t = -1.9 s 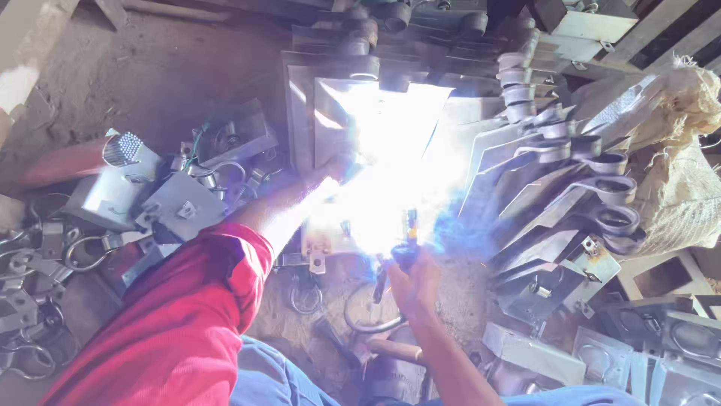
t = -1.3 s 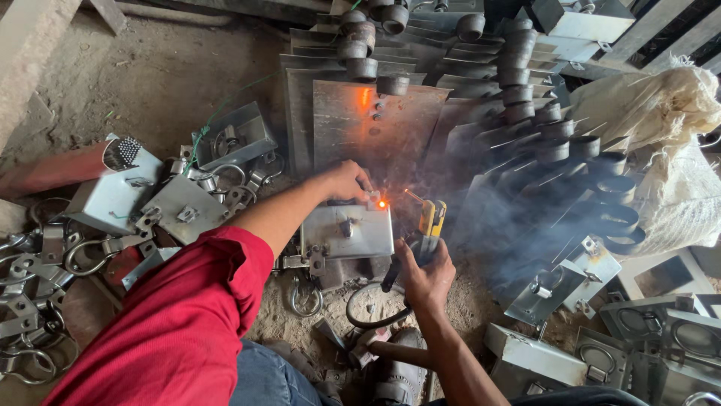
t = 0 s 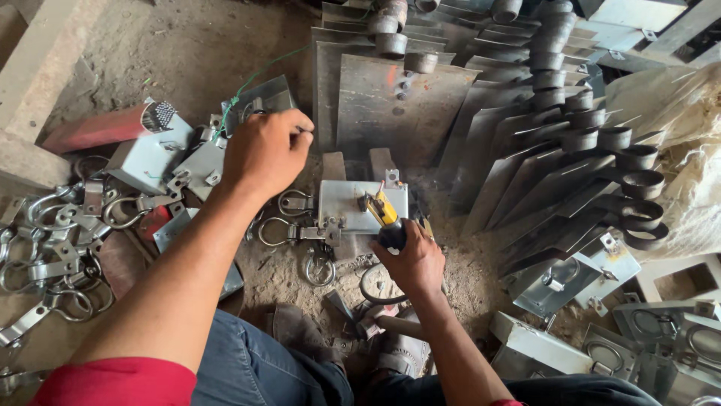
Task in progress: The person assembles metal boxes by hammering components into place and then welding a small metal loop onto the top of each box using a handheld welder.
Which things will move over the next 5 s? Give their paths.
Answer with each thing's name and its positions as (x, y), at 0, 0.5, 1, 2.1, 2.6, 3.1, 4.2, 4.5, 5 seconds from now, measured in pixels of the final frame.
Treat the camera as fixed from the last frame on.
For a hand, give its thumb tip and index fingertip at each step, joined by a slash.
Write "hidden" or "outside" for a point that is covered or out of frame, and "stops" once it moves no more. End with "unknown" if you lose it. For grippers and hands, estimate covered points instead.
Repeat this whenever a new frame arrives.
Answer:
yellow and black welding electrode holder: (389, 223) (390, 225) (392, 226) (407, 219) (425, 220) (419, 225) (420, 224) (420, 223) (426, 222)
left hand: (311, 133)/(312, 127) (314, 122)/(312, 116) (321, 128)/(319, 128) (321, 133)/(317, 129) (322, 134)/(318, 132) (323, 136)/(320, 132) stops
right hand: (374, 244)/(399, 229) (374, 244)/(400, 226) (373, 245)/(400, 230) (380, 236)/(403, 229) (400, 230)/(411, 233) (395, 234)/(407, 236) (397, 233)/(407, 238) stops

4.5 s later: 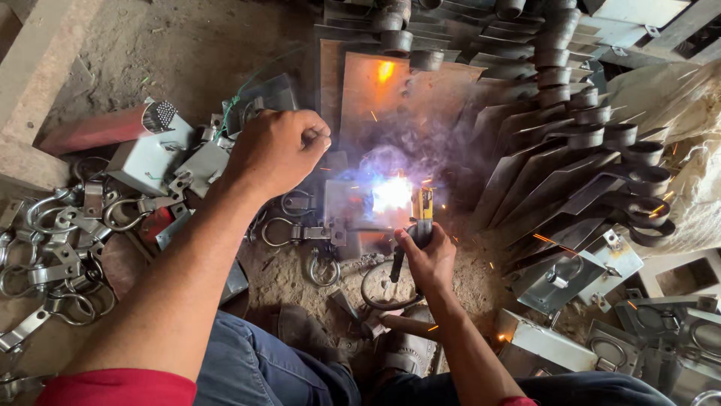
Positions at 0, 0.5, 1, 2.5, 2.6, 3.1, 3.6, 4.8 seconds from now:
yellow and black welding electrode holder: (424, 222) (429, 221) (424, 221) (434, 215) (435, 213) (433, 213) (428, 213) (465, 253)
right hand: (400, 234)/(413, 233) (403, 229)/(414, 229) (402, 232)/(413, 233) (408, 223)/(419, 223) (407, 222)/(420, 224) (407, 221)/(419, 227) (402, 224)/(414, 230) (445, 258)/(458, 258)

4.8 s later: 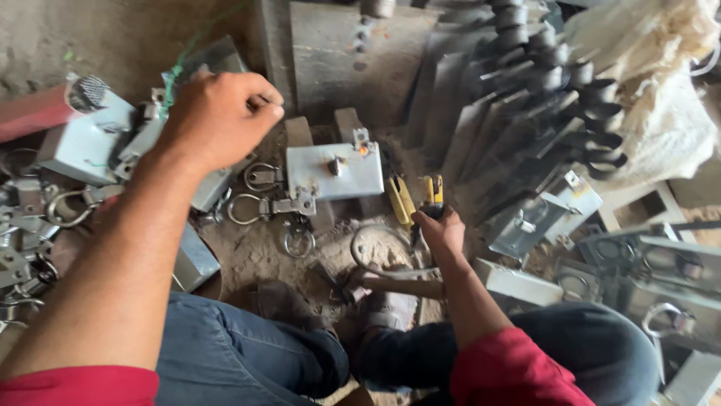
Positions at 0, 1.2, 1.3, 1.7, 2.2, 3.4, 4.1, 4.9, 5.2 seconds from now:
yellow and black welding electrode holder: (434, 205) (454, 237) stops
galvanized metal box with tabs and ring handle: (335, 171) (335, 171) (335, 171) (335, 171) (335, 171) (329, 166) (351, 157) (330, 181) (324, 177)
left hand: (280, 109)/(276, 102) (261, 147)/(261, 133) (262, 145)/(261, 124) (264, 135)/(253, 117) (246, 128)/(260, 138) (273, 137)/(268, 146) (308, 138)/(312, 130) (305, 155)/(305, 138) (278, 142)/(282, 136)
right hand: (416, 214)/(430, 214) (472, 166)/(475, 158) (449, 181)/(452, 169) (379, 265)/(375, 228) (385, 275)/(373, 234) (389, 277)/(378, 231) (386, 274)/(377, 237) (381, 280)/(372, 239) (381, 283)/(373, 239)

